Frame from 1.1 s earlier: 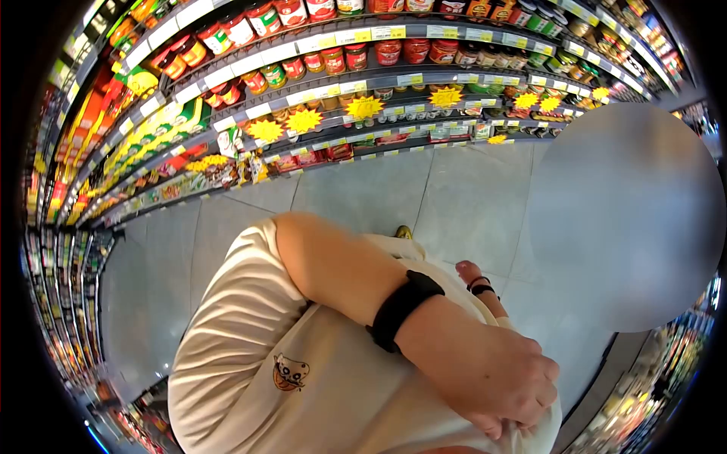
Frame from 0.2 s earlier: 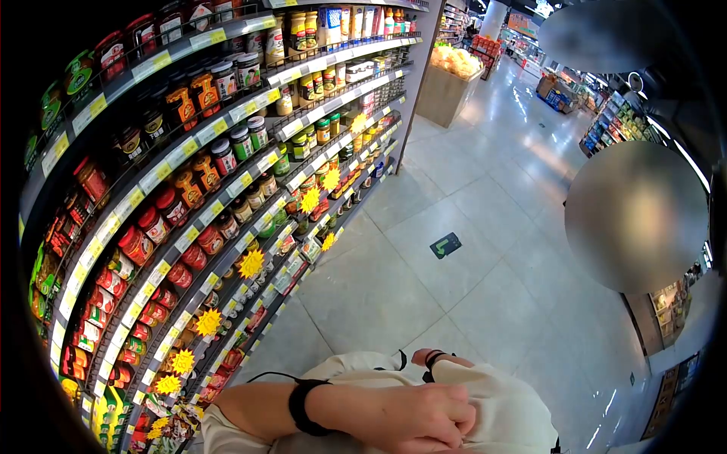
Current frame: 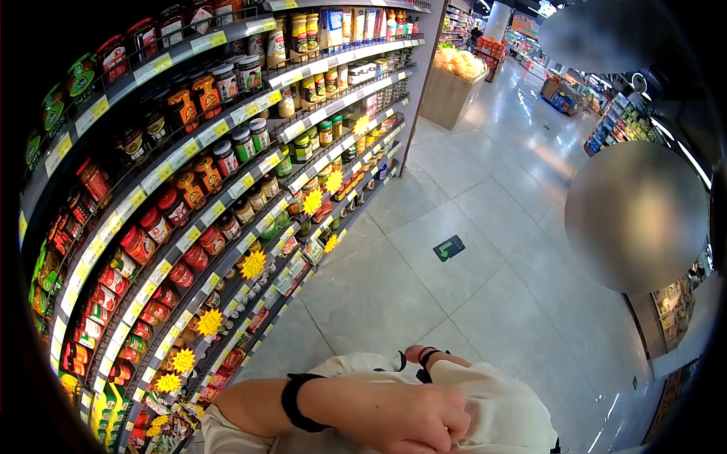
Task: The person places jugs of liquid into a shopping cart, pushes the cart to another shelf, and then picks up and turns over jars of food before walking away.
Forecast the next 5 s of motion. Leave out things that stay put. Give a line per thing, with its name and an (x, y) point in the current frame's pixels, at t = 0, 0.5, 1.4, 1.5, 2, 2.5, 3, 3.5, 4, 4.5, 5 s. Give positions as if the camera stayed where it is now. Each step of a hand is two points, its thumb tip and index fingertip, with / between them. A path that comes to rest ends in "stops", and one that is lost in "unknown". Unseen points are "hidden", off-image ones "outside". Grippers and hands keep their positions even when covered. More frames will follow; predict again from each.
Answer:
left hand: outside outside/(477, 452) outside/(474, 439) outside/(465, 447) outside (274, 364)/(268, 364) (296, 424)/(296, 428) (292, 424)/(291, 425) (292, 414)/(292, 416) (281, 395)/(283, 399) (282, 341)/(280, 347)
right hand: (404, 355)/(408, 356) (411, 356)/(414, 355) (419, 365)/(422, 365) (420, 365)/(423, 365) (401, 355)/(404, 355) (407, 362)/(410, 359) (399, 352)/(402, 352) (395, 347)/(394, 348) (406, 357)/(411, 355) (411, 361)/(413, 360) (426, 347)/(427, 351)

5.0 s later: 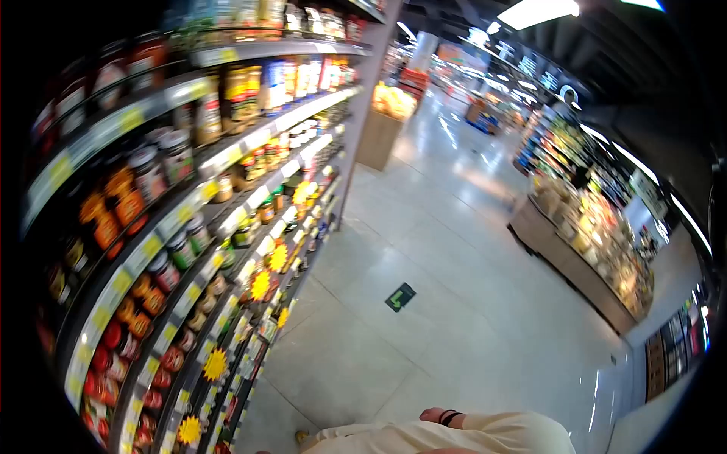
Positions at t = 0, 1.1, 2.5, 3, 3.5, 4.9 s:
left hand: (273, 440)/(273, 444) (387, 244)/(382, 247) (427, 148)/(425, 150) (428, 136)/(426, 138) (424, 128)/(422, 130) (425, 110)/(424, 111)
right hand: (420, 416)/(421, 419) (470, 284)/(470, 289) (468, 165)/(469, 169) (466, 154)/(465, 158) (454, 133)/(454, 136) (449, 118)/(450, 119)

